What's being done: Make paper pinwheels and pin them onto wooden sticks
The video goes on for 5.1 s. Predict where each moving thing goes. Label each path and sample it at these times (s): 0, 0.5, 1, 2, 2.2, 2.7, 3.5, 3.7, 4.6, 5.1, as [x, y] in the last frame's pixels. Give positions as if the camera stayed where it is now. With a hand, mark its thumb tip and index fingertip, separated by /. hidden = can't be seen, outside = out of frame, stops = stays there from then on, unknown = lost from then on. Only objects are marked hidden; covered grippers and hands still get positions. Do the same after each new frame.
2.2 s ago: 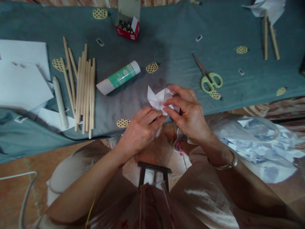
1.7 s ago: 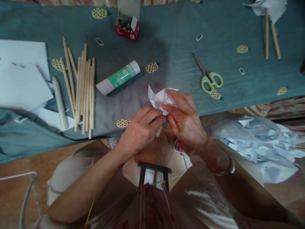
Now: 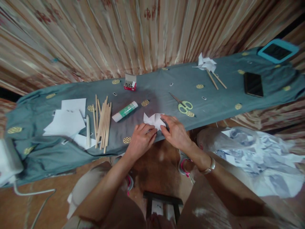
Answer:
white paper pinwheel: [155, 122] [155, 120] [150, 116] [145, 121] [145, 123] [137, 125] [127, 119] [121, 118] [124, 114] [123, 114]
left hand: [156, 134]/[157, 131] [154, 133]/[155, 128] [146, 119]/[145, 113] [148, 122]/[145, 123] [148, 124]/[145, 127] [141, 127]/[138, 127] [127, 121]/[128, 121] [122, 119]/[125, 120] [123, 115]/[127, 117] [122, 115]/[126, 117]
right hand: [163, 126]/[159, 116] [161, 124]/[159, 113] [157, 118]/[161, 108] [151, 121]/[151, 113] [147, 124]/[148, 115] [137, 127]/[139, 116] [141, 107]/[142, 106] [140, 101]/[140, 102] [130, 87]/[131, 88] [129, 85]/[130, 87]

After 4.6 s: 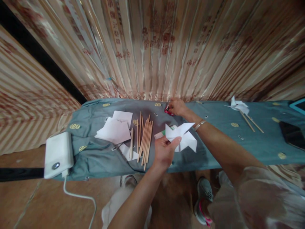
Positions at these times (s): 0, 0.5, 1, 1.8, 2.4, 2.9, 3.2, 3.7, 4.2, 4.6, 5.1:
white paper pinwheel: [181, 136] [181, 136] [180, 136] [178, 134] [184, 133] [185, 133] [184, 133] [187, 132] [195, 137] [198, 138] [197, 139]
metal thumbtack: hidden hidden hidden [184, 127] hidden hidden hidden hidden [202, 143] stops
left hand: [184, 137]/[181, 138] [183, 137]/[180, 139] [182, 137]/[180, 138] [180, 136]/[177, 138] [187, 135]/[181, 135] [189, 135]/[183, 134] [188, 136]/[183, 135] [190, 136]/[186, 134] [195, 141]/[194, 140] [200, 143]/[198, 143] [199, 144]/[197, 142]
right hand: [169, 109]/[169, 110] [170, 108]/[169, 109] [170, 109]/[168, 110] [186, 124]/[186, 126] [191, 141]/[189, 140] [189, 140]/[185, 139] [195, 140]/[188, 140] [200, 142]/[194, 143] [204, 145]/[203, 147] [203, 145]/[201, 146] [202, 145]/[201, 145]

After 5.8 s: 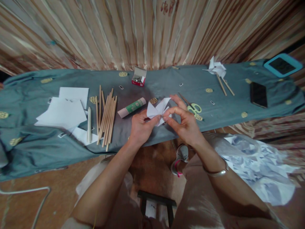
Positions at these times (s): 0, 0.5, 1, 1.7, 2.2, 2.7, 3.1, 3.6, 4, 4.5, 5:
white paper pinwheel: [159, 111] [160, 112] [160, 113] [161, 117] [162, 117] [161, 116] [161, 116] [161, 117] [161, 117] [160, 118] [159, 116]

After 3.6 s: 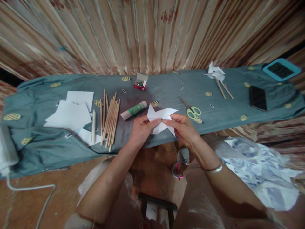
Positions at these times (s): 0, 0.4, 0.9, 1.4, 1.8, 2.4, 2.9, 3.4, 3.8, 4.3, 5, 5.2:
white paper pinwheel: [162, 119] [162, 120] [161, 120] [159, 119] [158, 116] [161, 111] [165, 111] [165, 112] [176, 117] [165, 149] [156, 139] [156, 138]
wooden stick: hidden hidden hidden hidden hidden hidden hidden hidden [129, 123] [151, 147] [154, 150] [153, 151]
metal thumbtack: [162, 120] [162, 120] [161, 120] [160, 120] [159, 117] [163, 111] [166, 111] [166, 113] [177, 117] hidden hidden hidden
left hand: [163, 120]/[159, 119] [162, 121]/[159, 121] [162, 122]/[160, 120] [161, 122]/[159, 120] [159, 120]/[158, 115] [141, 106]/[142, 106] [116, 115]/[117, 115] [116, 114]/[117, 115] [133, 120]/[130, 121] [155, 148]/[154, 150] [153, 146]/[157, 154] [153, 145]/[156, 154]
right hand: [162, 121]/[165, 123] [162, 122]/[164, 123] [162, 121]/[163, 122] [160, 121]/[161, 122] [159, 116]/[159, 117] [163, 111]/[163, 112] [166, 111]/[167, 112] [168, 113]/[167, 114] [179, 118]/[178, 118] [168, 150]/[166, 152] [164, 139]/[160, 140] [163, 137]/[159, 138]

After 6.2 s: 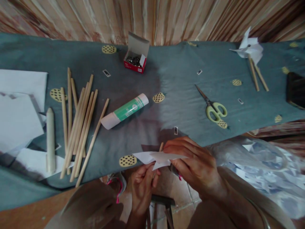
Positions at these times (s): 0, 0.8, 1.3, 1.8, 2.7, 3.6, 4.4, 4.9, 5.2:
white paper pinwheel: [160, 158] [161, 157] [160, 157] [160, 148] [160, 146] [160, 147] [158, 145] [158, 146] [159, 149]
wooden stick: [155, 172] [155, 173] [155, 173] [155, 176] [162, 202] [160, 202] [156, 199] [156, 198] [154, 209]
left hand: [155, 164]/[157, 175] [153, 163]/[157, 175] [153, 164]/[157, 175] [156, 164]/[160, 174] [170, 188]/[164, 174] [168, 188]/[163, 174] [164, 184]/[161, 173] [164, 183]/[162, 171] [165, 201]/[159, 176]
right hand: [171, 156]/[164, 156] [173, 157]/[164, 156] [172, 156]/[162, 156] [164, 149]/[162, 151] [163, 143]/[164, 141] [157, 149]/[165, 144] [158, 145]/[163, 141] [160, 144]/[165, 141] [156, 150]/[164, 144]

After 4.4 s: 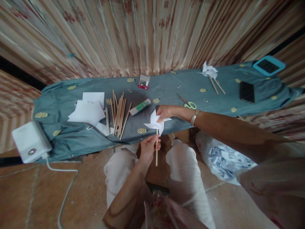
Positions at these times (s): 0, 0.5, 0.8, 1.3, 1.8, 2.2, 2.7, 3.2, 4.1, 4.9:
white paper pinwheel: [157, 122] [157, 122] [157, 122] [165, 106] [171, 100] [166, 96] [161, 93] [161, 92] [166, 95] [163, 92]
wooden stick: [157, 146] [157, 146] [156, 146] [161, 132] [164, 124] [161, 120] [160, 116] [160, 116] [159, 117] [160, 115]
metal thumbtack: hidden hidden hidden [166, 105] [172, 99] [166, 96] [161, 93] [161, 92] [166, 95] [163, 92]
left hand: [160, 135]/[160, 137] [160, 135]/[160, 136] [159, 136]/[158, 136] [167, 123]/[162, 123] [169, 116]/[166, 115] [166, 112]/[162, 112] [163, 110]/[160, 109] stops
right hand: [157, 125]/[160, 122] [158, 124]/[161, 121] [156, 125]/[160, 121] [165, 108]/[165, 104] [173, 99]/[172, 101] [175, 95]/[175, 100] [168, 99]/[168, 104] [167, 101]/[165, 108] [176, 95]/[175, 98] [167, 99]/[172, 106]

